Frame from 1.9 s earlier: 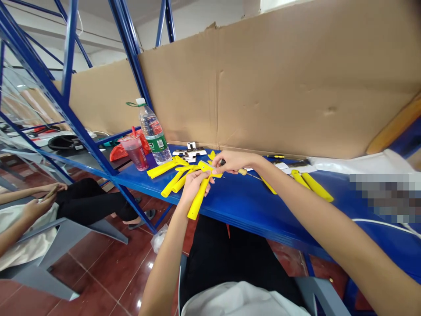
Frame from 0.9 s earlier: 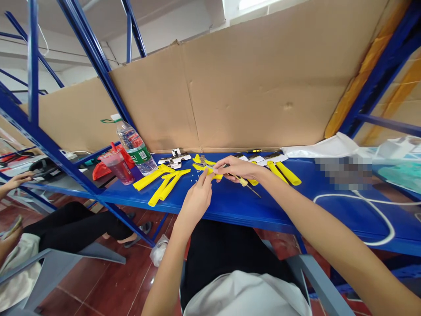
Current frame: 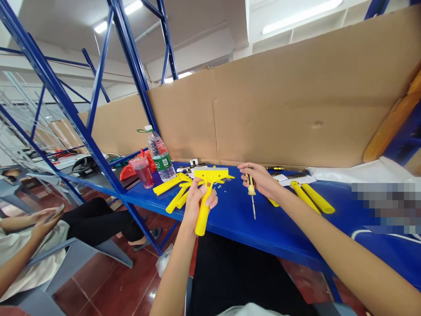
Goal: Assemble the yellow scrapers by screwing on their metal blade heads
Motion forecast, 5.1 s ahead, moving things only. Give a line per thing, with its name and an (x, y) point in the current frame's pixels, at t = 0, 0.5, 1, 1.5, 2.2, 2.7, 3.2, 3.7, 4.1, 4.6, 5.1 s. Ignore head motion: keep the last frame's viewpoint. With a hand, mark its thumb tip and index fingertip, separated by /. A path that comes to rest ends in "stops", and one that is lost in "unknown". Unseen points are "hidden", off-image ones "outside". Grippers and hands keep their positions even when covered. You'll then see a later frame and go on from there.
yellow scraper with metal blade: (207, 198) (196, 193) (199, 192) (205, 193) (213, 198) (221, 202) stops
black and yellow screwdriver: (251, 189) (243, 184) (243, 174) (241, 177) (248, 164) (242, 170) stops
left hand: (208, 186)/(202, 182) (198, 182)/(191, 178) (200, 181)/(194, 177) (208, 182)/(201, 178) (215, 187)/(211, 183) (224, 189)/(224, 183) stops
right hand: (237, 171)/(240, 168) (241, 172)/(247, 169) (242, 164)/(251, 163) (237, 168)/(247, 165) (251, 155)/(260, 153) (243, 160)/(251, 157) (243, 161)/(251, 158) (243, 161)/(251, 158) (242, 161)/(250, 157) (247, 156)/(256, 155) (244, 161)/(253, 156)

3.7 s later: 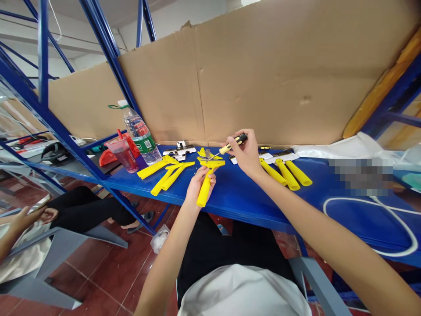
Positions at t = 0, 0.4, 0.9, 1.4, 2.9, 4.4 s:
right hand: (228, 138)/(237, 136) (228, 138)/(236, 135) (233, 133)/(242, 133) (229, 137)/(239, 132) (221, 149)/(238, 130) (224, 151)/(231, 127)

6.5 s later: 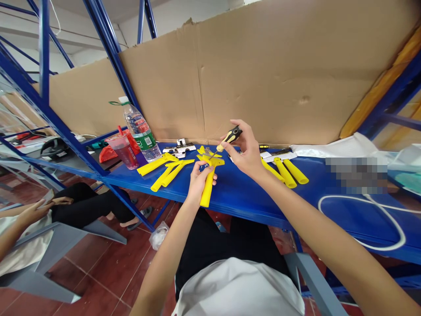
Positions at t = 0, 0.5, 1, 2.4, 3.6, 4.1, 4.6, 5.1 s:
yellow scraper with metal blade: (209, 182) (209, 181) (210, 181) (182, 169) (197, 175) stops
black and yellow screwdriver: (224, 145) (226, 144) (228, 144) (219, 154) (231, 135) (224, 142) stops
left hand: (215, 167)/(205, 163) (216, 167)/(206, 164) (218, 167)/(207, 164) (182, 155)/(174, 153) (199, 162)/(195, 161) stops
right hand: (224, 145)/(229, 122) (222, 143)/(233, 128) (225, 141)/(236, 125) (215, 156)/(224, 148) (234, 135)/(245, 123) (225, 140)/(235, 129) (223, 143)/(235, 133) (222, 143)/(234, 133)

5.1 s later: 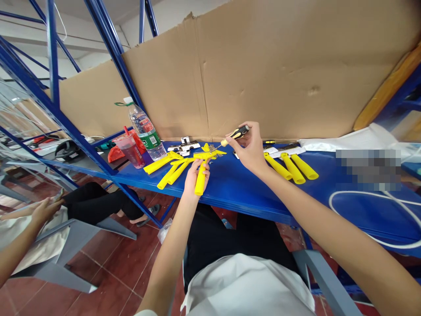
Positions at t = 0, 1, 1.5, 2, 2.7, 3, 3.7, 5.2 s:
black and yellow screwdriver: (228, 140) (228, 141) (227, 142) (226, 142) (221, 135) (204, 131) (208, 128) (215, 132)
right hand: (226, 139)/(239, 129) (226, 141)/(237, 128) (225, 143)/(237, 129) (225, 142)/(238, 129) (219, 136)/(224, 114) (199, 131)/(199, 123) (207, 131)/(198, 120) (214, 134)/(215, 130)

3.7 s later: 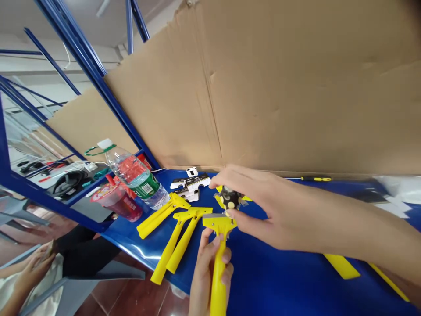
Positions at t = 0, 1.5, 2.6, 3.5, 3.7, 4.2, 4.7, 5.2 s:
black and yellow screwdriver: (230, 203) (250, 231) (232, 216) (231, 207) (233, 202) (230, 210) (230, 221) (232, 215)
left hand: (218, 233)/(212, 224) (223, 246)/(211, 228) (217, 238)/(209, 226) (218, 237)/(209, 227) (218, 236)/(209, 226) (216, 235)/(208, 223) (216, 240)/(207, 230) (217, 240)/(208, 228)
right hand: (229, 208)/(208, 187) (249, 245)/(247, 217) (229, 226)/(224, 204) (228, 218)/(223, 196) (233, 210)/(225, 190) (230, 225)/(224, 197) (225, 241)/(220, 206) (230, 228)/(223, 205)

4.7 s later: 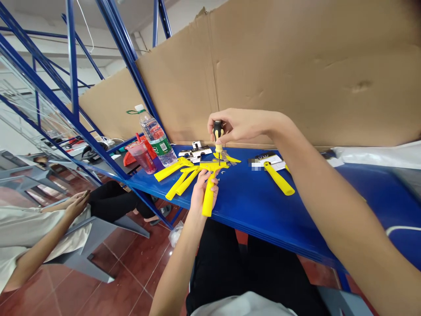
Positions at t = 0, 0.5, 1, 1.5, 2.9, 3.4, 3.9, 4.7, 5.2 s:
black and yellow screwdriver: (218, 142) (220, 142) (221, 143) (224, 143) (225, 144) (225, 144) (225, 144) (223, 144) (233, 126)
right hand: (215, 149)/(214, 137) (219, 147)/(216, 138) (217, 150)/(220, 138) (216, 149)/(224, 138) (221, 151)/(232, 145) (219, 150)/(231, 145) (219, 146)/(225, 137) (216, 150)/(224, 140) (230, 132)/(237, 126)

